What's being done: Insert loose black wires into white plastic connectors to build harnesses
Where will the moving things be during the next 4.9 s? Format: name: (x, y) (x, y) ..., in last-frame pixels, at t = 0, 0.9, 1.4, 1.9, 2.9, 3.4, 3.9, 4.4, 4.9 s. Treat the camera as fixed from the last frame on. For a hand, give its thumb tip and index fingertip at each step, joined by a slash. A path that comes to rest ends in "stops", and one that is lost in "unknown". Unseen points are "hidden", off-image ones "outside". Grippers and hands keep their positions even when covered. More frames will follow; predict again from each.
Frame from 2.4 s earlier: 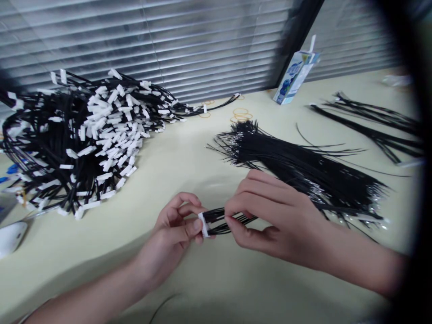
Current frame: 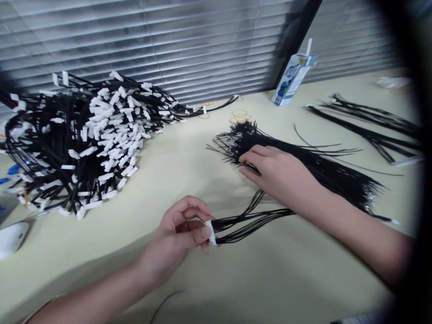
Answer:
white connector with black wires attached: (220, 230) (212, 221) (211, 221) (215, 226) (222, 227) (218, 223) (213, 221) stops
thin black wire: hidden hidden hidden hidden (238, 161) (237, 175) (222, 221) stops
left hand: (215, 227)/(209, 216) (207, 221)/(200, 207) (205, 220)/(199, 206) (211, 224)/(204, 211) (216, 227)/(209, 216) (212, 223)/(206, 213) (208, 219)/(201, 208) stops
right hand: (245, 168)/(245, 166) (228, 217)/(227, 223) (227, 216)/(227, 221) (228, 217)/(232, 228) (245, 158)/(242, 163) (244, 176)/(240, 178) (236, 222)/(232, 228) (235, 216)/(233, 223) (237, 216)/(232, 224)

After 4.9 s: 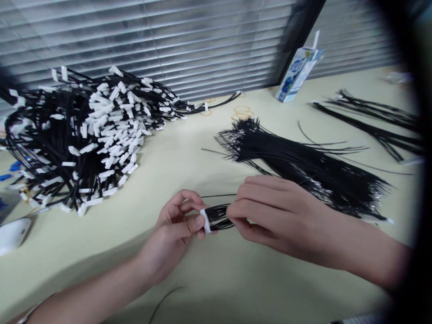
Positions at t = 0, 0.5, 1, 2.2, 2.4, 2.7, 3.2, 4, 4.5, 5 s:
white connector with black wires attached: (214, 219) (214, 219) (214, 219) (214, 221) (213, 224) (224, 237) (228, 237) (228, 235) (215, 219) (214, 218)
thin black wire: (223, 216) (222, 217) (221, 218) (217, 222) (215, 225) hidden hidden hidden hidden hidden
thin black wire: (227, 194) (227, 194) (227, 194) (227, 194) (227, 194) (227, 194) (227, 194) (223, 193) (231, 209) (246, 212)
left hand: (208, 218)/(200, 206) (207, 218)/(201, 206) (207, 218)/(200, 207) (210, 219)/(202, 208) (210, 222)/(203, 211) (218, 233)/(211, 220) (223, 235)/(216, 224) (222, 232)/(215, 222) (209, 217)/(202, 207) (207, 216)/(201, 207)
right hand: (239, 214)/(234, 222) (238, 218)/(233, 224) (237, 220)/(232, 225) (236, 218)/(228, 227) (235, 223)/(227, 232) (225, 210)/(234, 220) (229, 191)/(226, 195) (233, 193)/(232, 198) (235, 204)/(240, 207) (254, 209)/(265, 216)

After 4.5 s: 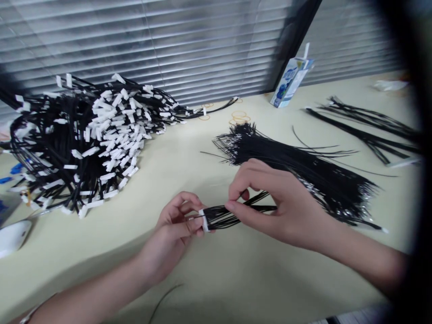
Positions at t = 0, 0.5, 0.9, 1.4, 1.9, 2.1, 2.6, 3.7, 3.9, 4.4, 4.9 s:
white connector with black wires attached: (213, 219) (212, 218) (212, 219) (213, 219) (213, 219) (213, 219) (212, 219) (213, 218) (213, 220) (222, 232) (225, 232)
thin black wire: (225, 206) (238, 208) (225, 210) (218, 216) (218, 215) (218, 215) (219, 214) (218, 216) (217, 219) hidden hidden
left hand: (207, 217)/(201, 208) (206, 216)/(200, 207) (207, 218)/(200, 209) (206, 217)/(201, 209) (207, 218)/(200, 209) (207, 217)/(201, 209) (207, 217)/(200, 209) (206, 216)/(200, 209) (207, 218)/(199, 211) (216, 231)/(210, 223) (219, 230)/(211, 224)
right hand: (231, 204)/(236, 207) (249, 208)/(258, 215) (235, 209)/(236, 212) (230, 217)/(231, 223) (229, 217)/(229, 220) (229, 215)/(230, 221) (230, 214)/(233, 221) (231, 216)/(232, 222) (230, 220)/(231, 227) (231, 191)/(241, 209) (237, 161)/(234, 159)

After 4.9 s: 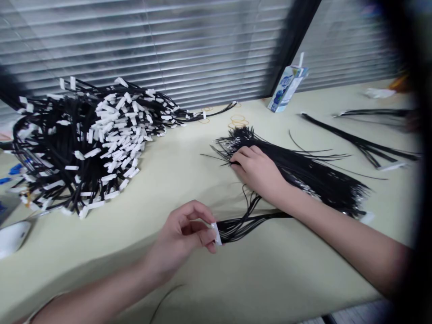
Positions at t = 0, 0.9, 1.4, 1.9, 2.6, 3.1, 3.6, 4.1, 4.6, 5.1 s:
white connector with black wires attached: (225, 231) (224, 233) (227, 240) (221, 226) (215, 220) stops
thin black wire: hidden (210, 188) (204, 202) (217, 186) (226, 205) (224, 203) (225, 202) (228, 205) (227, 205) (222, 211)
left hand: (219, 230)/(211, 224) (219, 231)/(211, 226) (224, 237)/(217, 231) (215, 224)/(208, 217) (208, 219)/(201, 211) (208, 220)/(201, 212) (208, 219)/(201, 211) (208, 219)/(201, 211) (208, 220)/(201, 211) (210, 222)/(203, 214)
right hand: (236, 163)/(233, 162) (220, 190)/(213, 188) (215, 200)/(214, 204) (225, 185)/(220, 186) (235, 200)/(237, 208) (231, 196)/(235, 206) (233, 198)/(236, 206) (237, 199)/(240, 209) (237, 199)/(241, 209) (230, 205)/(230, 214)

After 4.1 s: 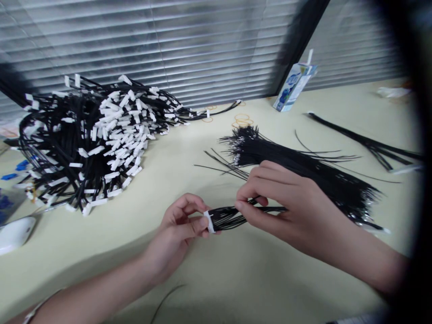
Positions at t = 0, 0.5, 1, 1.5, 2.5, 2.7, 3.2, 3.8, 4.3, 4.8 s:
thin black wire: (233, 206) (232, 206) (226, 212) (219, 220) hidden hidden (224, 213) (220, 208) (221, 215) (222, 215)
left hand: (211, 219)/(204, 211) (212, 220)/(205, 211) (214, 222)/(207, 214) (215, 225)/(208, 219) (216, 224)/(209, 217) (217, 224)/(210, 217) (212, 219)/(205, 210) stops
right hand: (242, 200)/(246, 211) (242, 200)/(246, 210) (234, 206)/(234, 215) (227, 216)/(225, 224) unknown

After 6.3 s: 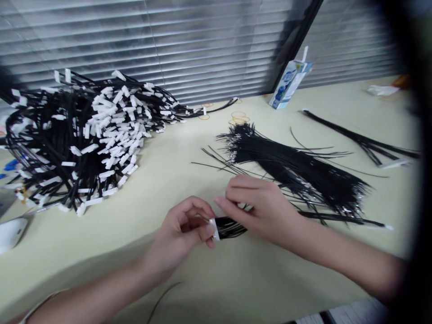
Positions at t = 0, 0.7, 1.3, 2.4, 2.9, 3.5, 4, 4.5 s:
white connector with black wires attached: (223, 228) (220, 221) (210, 213) (210, 214) (211, 215) (218, 218) (222, 220) (216, 213)
thin black wire: hidden (237, 157) (216, 211) (216, 211) (225, 202) hidden hidden hidden
thin black wire: (213, 167) (213, 167) (213, 167) (213, 167) (213, 167) (213, 167) (211, 172) (214, 188)
left hand: (218, 226)/(212, 220) (214, 221)/(208, 213) (205, 213)/(199, 205) (206, 212)/(199, 206) (208, 216)/(201, 210) (214, 219)/(207, 212) (216, 220)/(210, 213) (209, 214)/(203, 207)
right hand: (219, 198)/(230, 211) (238, 162)/(234, 162) (230, 212)/(225, 216) (230, 213)/(223, 215) (227, 218)/(221, 215) (223, 186)/(227, 197) (219, 170)/(217, 174) (232, 179)/(210, 181)

